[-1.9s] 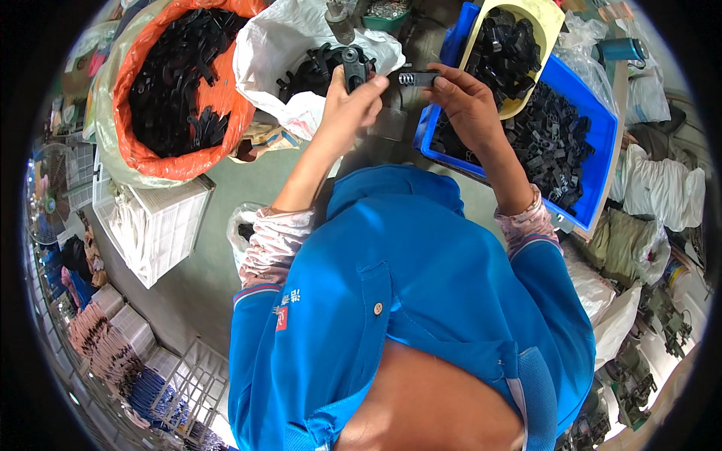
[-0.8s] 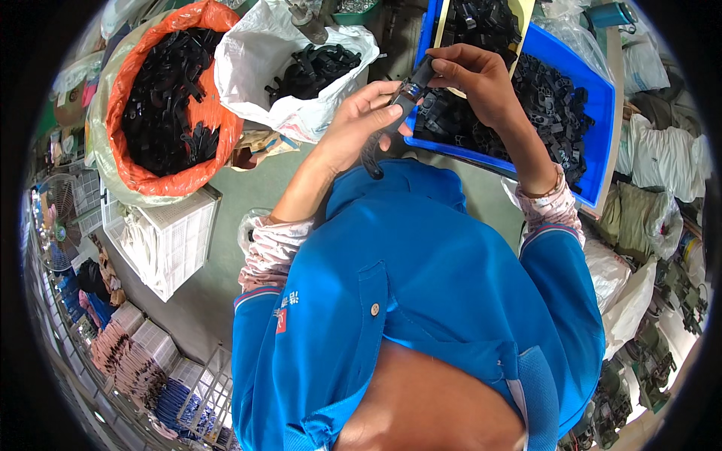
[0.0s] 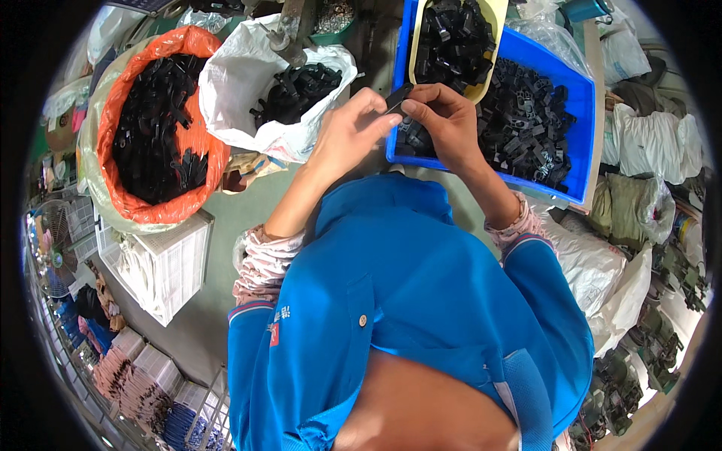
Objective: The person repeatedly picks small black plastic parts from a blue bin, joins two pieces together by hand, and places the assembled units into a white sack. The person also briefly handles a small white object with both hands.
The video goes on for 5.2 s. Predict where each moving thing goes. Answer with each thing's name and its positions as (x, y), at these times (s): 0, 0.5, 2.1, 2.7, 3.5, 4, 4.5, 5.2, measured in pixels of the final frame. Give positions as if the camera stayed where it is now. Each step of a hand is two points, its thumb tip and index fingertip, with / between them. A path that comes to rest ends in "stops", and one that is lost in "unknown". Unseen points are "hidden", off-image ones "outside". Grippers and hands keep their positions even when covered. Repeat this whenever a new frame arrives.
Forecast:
black curved plastic handle: (381, 109) (350, 89) (262, 39) (266, 41) hidden hidden hidden hidden
black plastic insert with spring: (404, 95) (367, 85) hidden hidden hidden hidden hidden hidden
black curved plastic handle: hidden hidden hidden hidden hidden hidden (241, 75) (340, 135)
left hand: (394, 119)/(381, 113) (353, 103)/(338, 106) (267, 45)/(262, 32) (262, 53)/(257, 46) (208, 118)/(197, 106) (142, 147)/(143, 151) (227, 124)/(226, 107) (322, 162)/(315, 113)
right hand: (406, 107)/(408, 106) (455, 8)/outside (297, 29)/(298, 15) (343, 28)/(339, 21) (365, 12)/(365, 6) (314, 21)/(311, 13) (285, 28)/(285, 20) (330, 144)/(339, 110)

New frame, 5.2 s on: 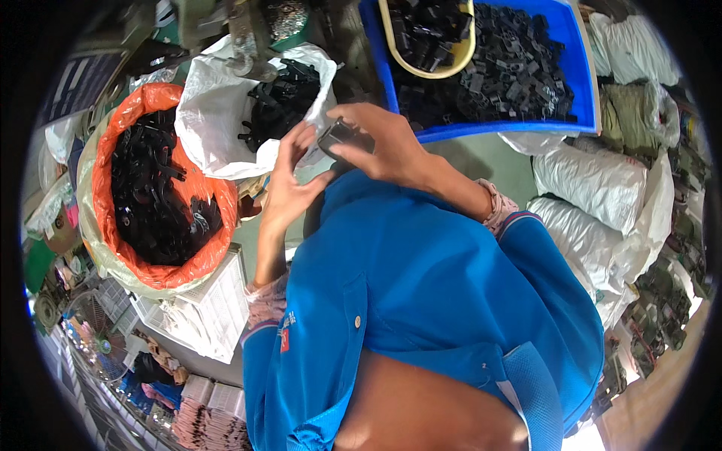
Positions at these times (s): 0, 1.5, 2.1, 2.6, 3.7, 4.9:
black curved plastic handle: (342, 138) (442, 98) (426, 81) (382, 94) (314, 94) (374, 122)
black plastic insert: hidden hidden hidden (409, 84) (374, 72) (390, 63)
small metal spring: hidden hidden (510, 72) hidden (357, 79) (387, 82)
left hand: (332, 168)/(307, 122) (471, 98)/(469, 78) (462, 94)/(455, 67) (422, 99)/(408, 76) (354, 88)/(344, 83) (385, 102)/(383, 83)
right hand: (335, 152)/(332, 114) (553, 96)/(554, 88) (519, 76)/(509, 62) (434, 85)/(421, 74) (393, 68)/(376, 60) (397, 51)/(389, 47)

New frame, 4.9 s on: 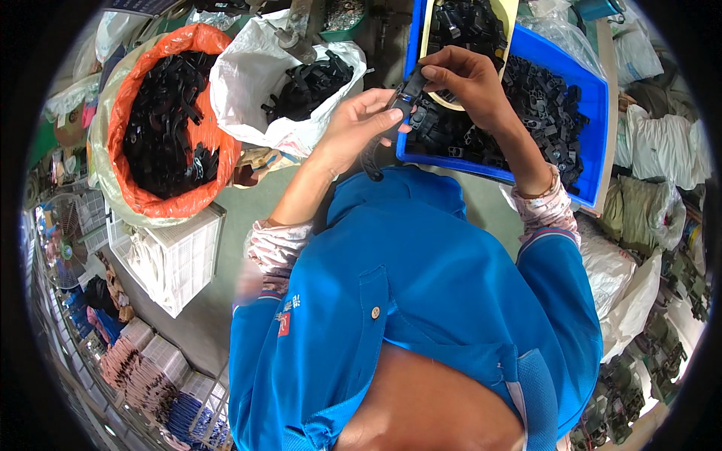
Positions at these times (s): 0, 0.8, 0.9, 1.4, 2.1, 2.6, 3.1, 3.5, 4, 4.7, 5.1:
black curved plastic handle: (382, 129) (393, 106) (395, 110) (371, 89) (285, 73) (268, 57) (279, 37) (271, 39) (263, 45) hidden hidden
black plastic insert: (415, 81) (417, 89) (416, 89) (387, 80) hidden hidden hidden hidden hidden hidden hidden
black plastic end cap: hidden hidden hidden hidden (328, 46) (306, 40) (312, 24) (303, 25) (296, 23) hidden hidden
left hand: (398, 113)/(404, 97) (413, 114)/(395, 90) (411, 122)/(398, 102) (379, 103)/(357, 104) (295, 85)/(278, 90) (273, 67)/(273, 36) (283, 46)/(284, 28) (266, 54)/(267, 42) (269, 52)/(269, 41) (206, 168)/(197, 166) (159, 143)/(161, 138)
right hand: (425, 72)/(420, 67) (418, 97)/(423, 98) (416, 96)/(421, 97) (445, 18)/outside (328, 57)/(326, 41) (307, 52)/(301, 35) (307, 34)/(308, 22) (345, 23)/(340, 14) (367, 29)/(359, 17) (353, 4)/outside (295, 15)/(297, 22)

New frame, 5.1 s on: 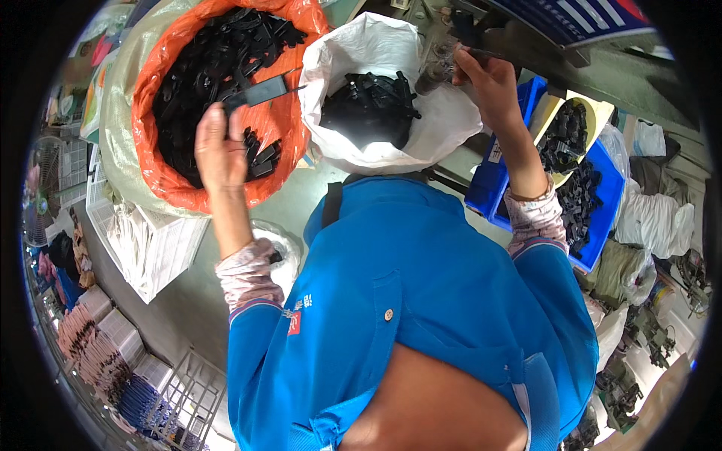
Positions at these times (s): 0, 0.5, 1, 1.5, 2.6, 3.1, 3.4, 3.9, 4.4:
black curved plastic handle: (257, 94) (425, 135) (502, 201) (529, 196) (538, 215) (543, 199) (533, 195) (514, 167) (494, 154)
black plastic insert: hidden hidden hidden hidden (554, 224) (556, 210) (544, 201) (536, 174) (528, 168)
small metal spring: hidden hidden hidden hidden (575, 227) (572, 218) (562, 209) (541, 186) (516, 163)
left hand: (212, 114)/(216, 108) (373, 131)/(373, 127) (500, 220)/(502, 201) (548, 207)/(546, 191) (553, 221)/(556, 210) (553, 220)/(558, 204) (542, 213)/(546, 195) (534, 184)/(534, 161) (508, 164)/(505, 159)
right hand: (458, 52)/(451, 57) (473, 136)/(465, 119) (540, 209)/(541, 200) (567, 220)/(573, 214) (578, 227)/(578, 225) (580, 221)/(574, 219) (568, 206)/(565, 208) (546, 190)/(540, 174) (542, 174)/(533, 158)

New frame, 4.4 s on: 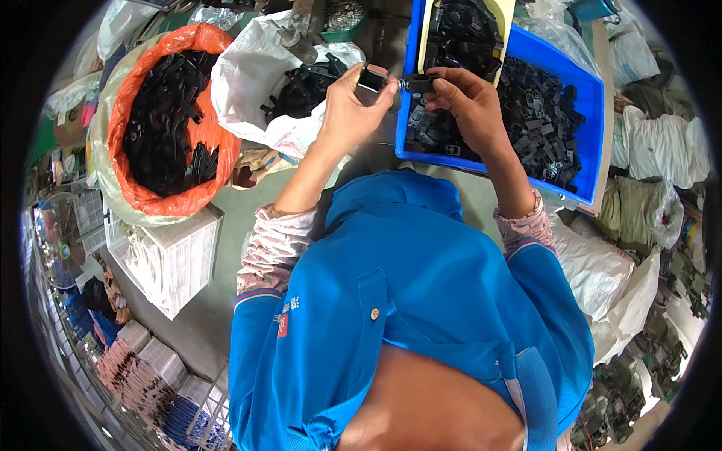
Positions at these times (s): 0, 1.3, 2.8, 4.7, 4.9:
black curved plastic handle: (370, 85) (375, 124) (395, 74) (296, 63) (297, 65)
black plastic insert: (421, 83) (431, 64) (411, 63) (311, 51) (312, 51)
small metal spring: (402, 83) (416, 72) hidden hidden hidden
left hand: (392, 88)/(387, 85) (384, 102)/(396, 84) (399, 93)/(386, 92) (306, 72)/(285, 81) (304, 77)/(289, 81)
right hand: (437, 82)/(427, 73) (454, 55)/(440, 47) (486, 13)/(488, 5) (460, 11)/outside (349, 52)/(346, 36)

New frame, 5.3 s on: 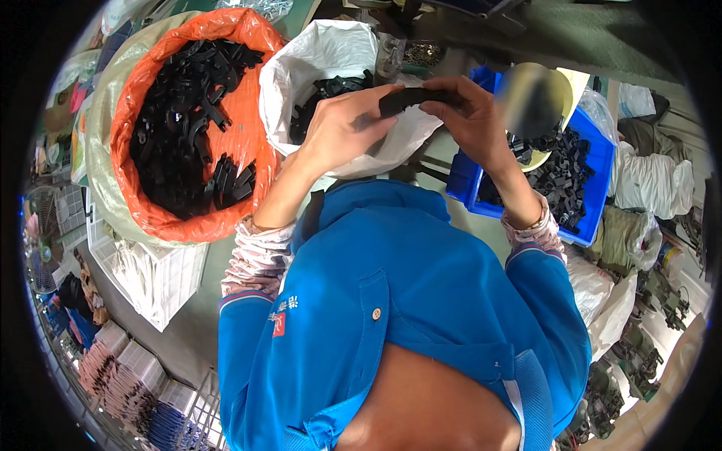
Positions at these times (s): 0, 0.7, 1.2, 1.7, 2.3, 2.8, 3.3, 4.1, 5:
black curved plastic handle: (389, 106) (374, 59) (370, 60) (367, 65) hidden hidden hidden hidden hidden
black plastic end cap: (434, 97) (420, 58) (414, 60) (411, 60) hidden hidden hidden hidden hidden
black curved plastic handle: hidden hidden hidden hidden hidden hidden (257, 109) (510, 203) (524, 192)
left hand: (383, 122)/(375, 114) (379, 70)/(386, 49) (362, 74)/(361, 59) (362, 75)/(360, 62) (229, 117)/(238, 92) (206, 86)/(197, 81) (217, 97)/(244, 74) (527, 188)/(523, 176) (553, 181)/(544, 168)
right hand: (427, 106)/(425, 88) (408, 68)/(413, 48) (430, 58)/(426, 49) (425, 53)/(425, 44) (437, 46)/(440, 40) (416, 58)/(411, 53) (393, 73)/(395, 67) (526, 210)/(541, 203) (567, 213)/(573, 202)

